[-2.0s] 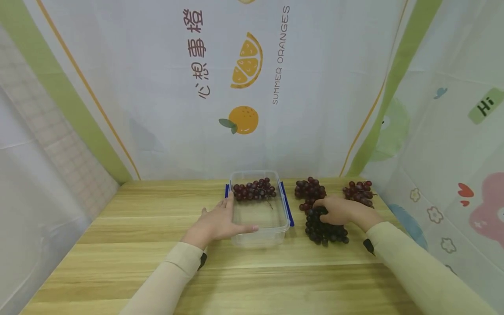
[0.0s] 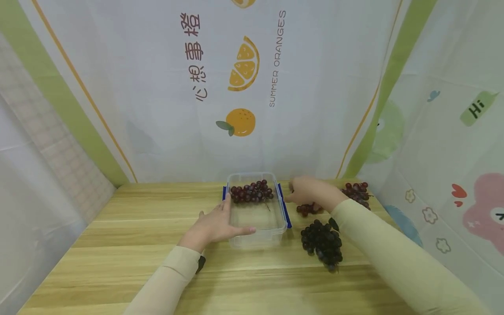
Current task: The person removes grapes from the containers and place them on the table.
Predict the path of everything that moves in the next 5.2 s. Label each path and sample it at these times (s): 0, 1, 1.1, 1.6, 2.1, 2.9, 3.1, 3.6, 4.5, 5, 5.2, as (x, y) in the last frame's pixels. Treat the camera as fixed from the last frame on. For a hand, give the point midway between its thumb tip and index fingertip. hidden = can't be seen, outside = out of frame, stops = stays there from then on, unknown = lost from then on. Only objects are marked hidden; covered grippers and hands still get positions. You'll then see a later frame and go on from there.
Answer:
bunch of red grapes: (252, 192) (250, 193) (250, 197) (250, 205) (250, 208) (250, 210) (251, 213) (253, 216) (259, 214) (262, 208) (261, 204)
right hand: (284, 200) (239, 192) (238, 195) (241, 207) (243, 210) (242, 196) (238, 201) (237, 214) (248, 216) (247, 211) (243, 205)

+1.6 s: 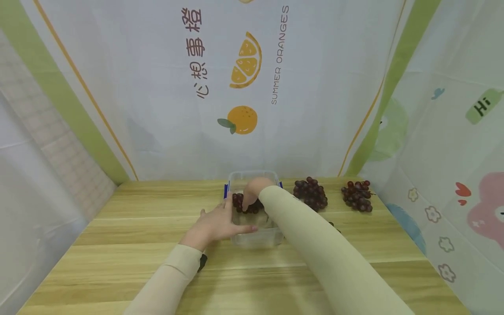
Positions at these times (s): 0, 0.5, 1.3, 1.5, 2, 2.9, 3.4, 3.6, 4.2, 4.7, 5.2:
bunch of red grapes: (251, 204) (251, 206) (252, 208) (252, 211) (255, 215) (261, 213) (264, 206) (263, 202) (264, 191) (274, 190) (284, 194)
right hand: (242, 206) (245, 208) (244, 194) (239, 199) (239, 213) (250, 215) (249, 209) (245, 203) (246, 181) (260, 178) (277, 179)

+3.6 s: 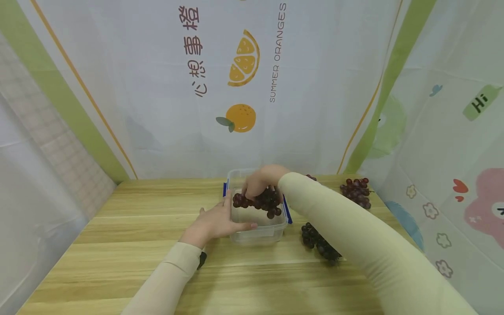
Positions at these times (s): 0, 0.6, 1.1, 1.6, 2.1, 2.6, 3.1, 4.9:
bunch of red grapes: (261, 200) (262, 189) (272, 188) (282, 192) (303, 192) (342, 196) (372, 217) (370, 227)
right hand: (244, 201) (245, 180) (258, 177) (275, 178) (297, 179) (331, 181) (361, 200) (356, 209)

